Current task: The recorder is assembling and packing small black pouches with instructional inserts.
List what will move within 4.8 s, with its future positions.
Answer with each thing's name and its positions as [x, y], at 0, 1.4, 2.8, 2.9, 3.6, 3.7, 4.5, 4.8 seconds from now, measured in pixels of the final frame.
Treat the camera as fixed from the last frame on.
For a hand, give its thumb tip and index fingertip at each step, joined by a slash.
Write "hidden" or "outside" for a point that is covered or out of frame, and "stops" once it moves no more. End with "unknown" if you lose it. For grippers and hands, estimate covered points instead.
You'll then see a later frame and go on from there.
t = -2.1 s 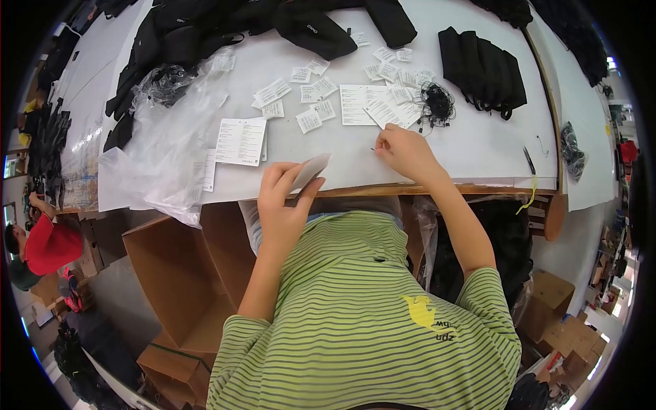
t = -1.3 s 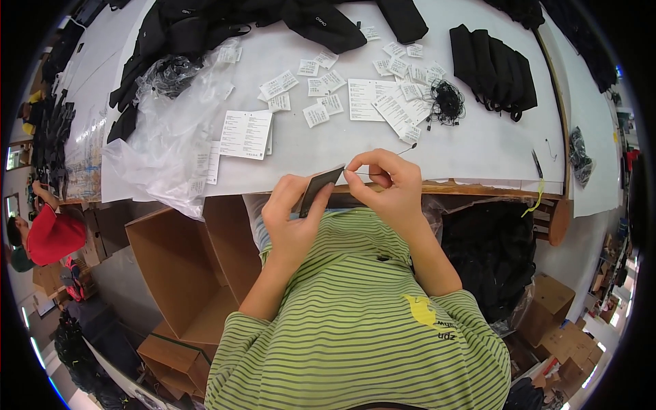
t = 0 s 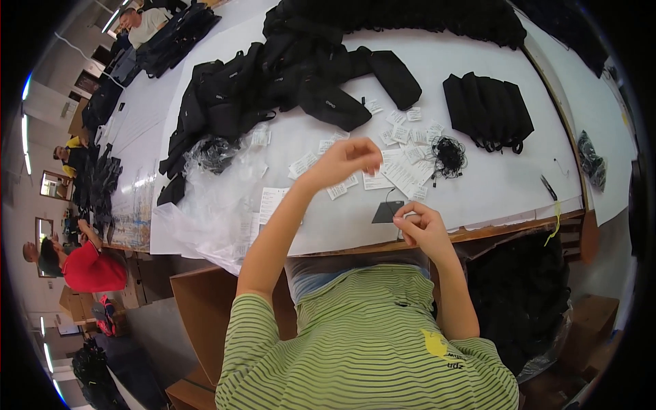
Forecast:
black zip pouch: [334, 105] [354, 154] [349, 180] [347, 177] [348, 183] [348, 183] [352, 185] [352, 187]
black and white hang tag cards: [387, 212] [388, 225] [349, 243] [347, 240] [348, 228] [348, 226] [364, 243] [363, 258]
black tag string: [395, 205] [378, 207] [346, 225] [344, 222] [331, 242] [331, 240] [344, 233] [349, 241]
left hand: [376, 158]/[376, 156] [351, 198]/[357, 186] [336, 221]/[337, 217] [333, 220]/[333, 214] [332, 225]/[332, 221] [334, 227]/[333, 221] [346, 236]/[343, 233] [346, 245]/[344, 243]
right hand: [396, 220]/[397, 219] [381, 208]/[384, 207] [354, 231]/[354, 222] [352, 233]/[353, 225] [339, 256]/[347, 248] [339, 252]/[345, 245] [359, 229]/[358, 227] [358, 242]/[359, 239]

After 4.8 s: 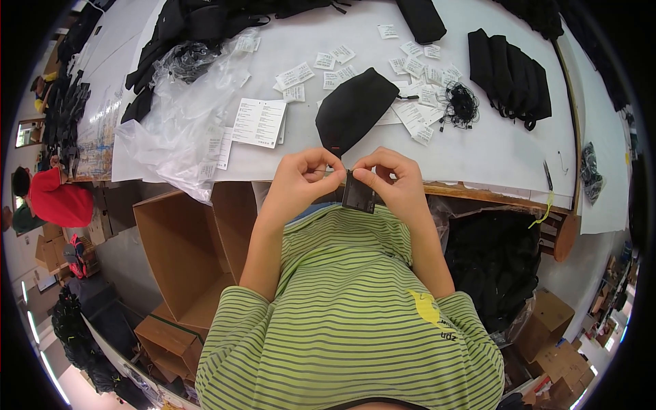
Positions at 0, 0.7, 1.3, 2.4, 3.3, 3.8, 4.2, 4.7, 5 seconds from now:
black zip pouch: [355, 110] [370, 117] [359, 117] [370, 108] [358, 149] [385, 211] [385, 222] [373, 218] [367, 222]
black and white hang tag cards: [359, 193] [379, 202] [413, 153] [409, 156] [485, 167] [483, 150] [473, 149] [354, 192] hidden
black tag string: [345, 170] [376, 171] [424, 157] [414, 136] [447, 153] hidden hidden hidden hidden
left hand: [341, 174]/[339, 172] [361, 124]/[381, 124] [342, 114]/[347, 106] [351, 111]/[348, 106] [340, 170]/[338, 156] [366, 228]/[364, 213] [360, 244]/[360, 225] [354, 237]/[355, 223] [355, 240]/[360, 227]
right hand: [356, 173]/[358, 170] [383, 175]/[387, 175] [448, 153]/[444, 152] [391, 161]/[414, 137] [474, 165]/[474, 165] [488, 151]/[471, 148] [489, 148]/[475, 157] [368, 203]/[381, 204] [369, 226]/[377, 220]

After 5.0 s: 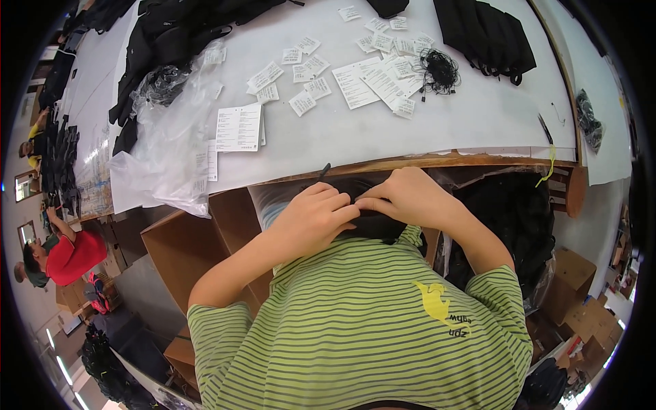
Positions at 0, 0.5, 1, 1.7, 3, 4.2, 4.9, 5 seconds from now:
black zip pouch: [361, 208] [356, 194] [347, 129] [311, 126] [304, 127] [295, 144] stops
left hand: [351, 229]/[354, 214] [303, 107]/[298, 94] [331, 128]/[302, 86] [310, 130]/[302, 115] [294, 126]/[290, 114] [279, 126]/[297, 123] [280, 128]/[296, 133] [281, 128]/[296, 133]
right hand: [363, 212]/[372, 205] [386, 215]/[390, 200] [378, 165]/[384, 152] [373, 139]/[374, 142] [386, 162]/[383, 145] [339, 203]/[331, 196] [337, 212]/[331, 205] [338, 213]/[331, 206]

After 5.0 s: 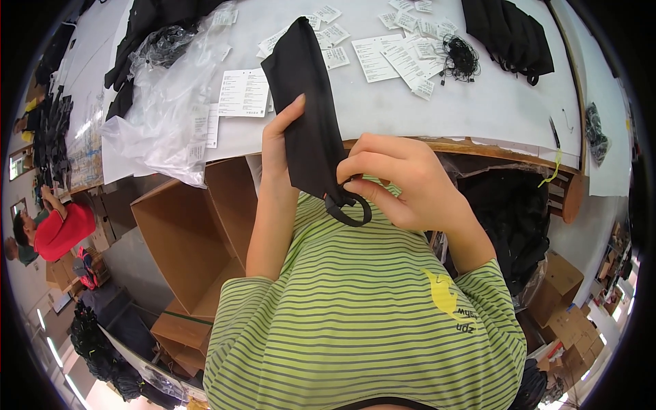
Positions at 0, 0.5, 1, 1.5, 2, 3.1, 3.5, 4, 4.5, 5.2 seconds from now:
black zip pouch: [308, 115] [286, 109] [273, 104] [345, 104] [368, 115] [545, 55] stops
black tag string: hidden hidden hidden hidden hidden hidden hidden [457, 36] [467, 7] [389, 84]
left hand: [295, 92]/[311, 100] [274, 91]/[291, 94] [246, 97]/[263, 87] [284, 119]/[298, 93] [310, 118]/[299, 111] [292, 137]/[286, 121] [290, 137]/[287, 124] [294, 134]/[293, 123] [295, 130]/[295, 121] [245, 102]/[217, 89]
right hand: [356, 188]/[351, 179] [344, 187]/[356, 172] [358, 172]/[362, 155] [378, 137]/[384, 110] [419, 133]/[420, 117] [542, 68]/[541, 71] [557, 78]/[566, 84] [451, 34]/[456, 37] [476, 7]/[476, 9] [405, 91]/[409, 85]

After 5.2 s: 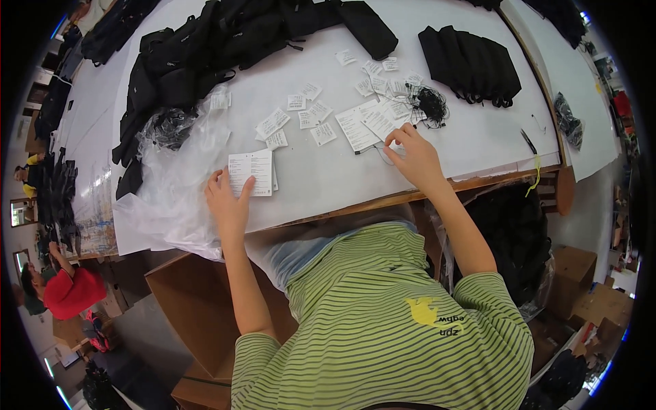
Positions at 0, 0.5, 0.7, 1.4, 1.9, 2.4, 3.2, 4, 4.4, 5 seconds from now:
black and white hang tag cards: [251, 173] [257, 178] [299, 187] [328, 201] [328, 204] [339, 222] [351, 198] [365, 203] [389, 178] [385, 210]
black tag string: [373, 148] [366, 156] [356, 169] [358, 179] [346, 183] [346, 197] [351, 169] [370, 178] [396, 170] [379, 186]
black zip pouch: hidden hidden hidden hidden hidden hidden [234, 16] [363, 106] [375, 126] [384, 160]
black zip pouch: hidden hidden hidden hidden hidden hidden hidden [345, 83] [367, 109] [367, 109]
left hand: [250, 180]/[223, 169] [252, 183]/[240, 176] [315, 191]/[286, 171] [336, 193]/[326, 194] [340, 200]/[335, 187] [339, 200]/[339, 200] [238, 29]/[230, 36] [346, 168]/[345, 156] [369, 186]/[367, 179] [365, 206]/[371, 196]
right hand: [388, 151]/[390, 145] [373, 168]/[380, 165] [362, 168]/[362, 174] [351, 179]/[355, 172] [349, 184]/[351, 173] [350, 199]/[354, 196] [360, 170]/[361, 178] [381, 187]/[383, 191] [397, 174]/[399, 173] [385, 185]/[385, 181]

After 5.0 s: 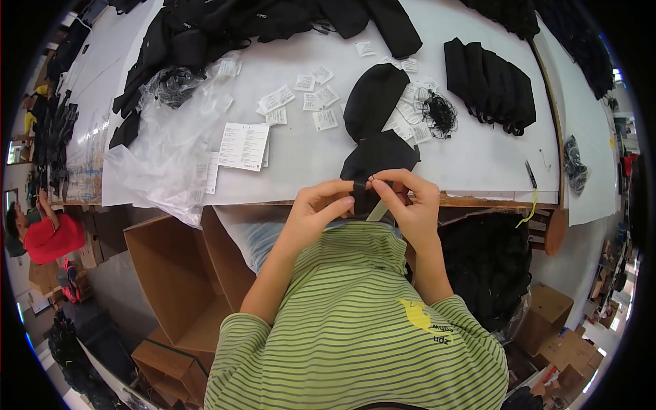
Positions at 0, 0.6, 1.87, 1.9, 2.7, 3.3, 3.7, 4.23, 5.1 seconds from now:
black and white hang tag cards: [371, 208] hidden [353, 204] [353, 204] [355, 216] [366, 238] [382, 234] hidden hidden
black tag string: [370, 182] [349, 188] [347, 182] [347, 182] [352, 192] hidden hidden hidden hidden
black zip pouch: [380, 158] [371, 159] [360, 158] [360, 158] [366, 159] [373, 175] [353, 167] [338, 168] [321, 174]
left hand: [351, 200]/[359, 191] [339, 186]/[338, 183] [343, 194]/[339, 192] [344, 194]/[339, 192] [352, 201]/[350, 198] [371, 150]/[358, 128] [340, 163]/[326, 134] [316, 185]/[323, 180] [314, 199]/[321, 186]
right hand: [376, 183]/[377, 179] [361, 196]/[365, 190] [362, 182]/[363, 190] [362, 182]/[363, 190] [359, 197]/[362, 196] [367, 239]/[377, 236] [408, 174]/[408, 170] [368, 171]/[368, 165] [339, 161]/[341, 156]

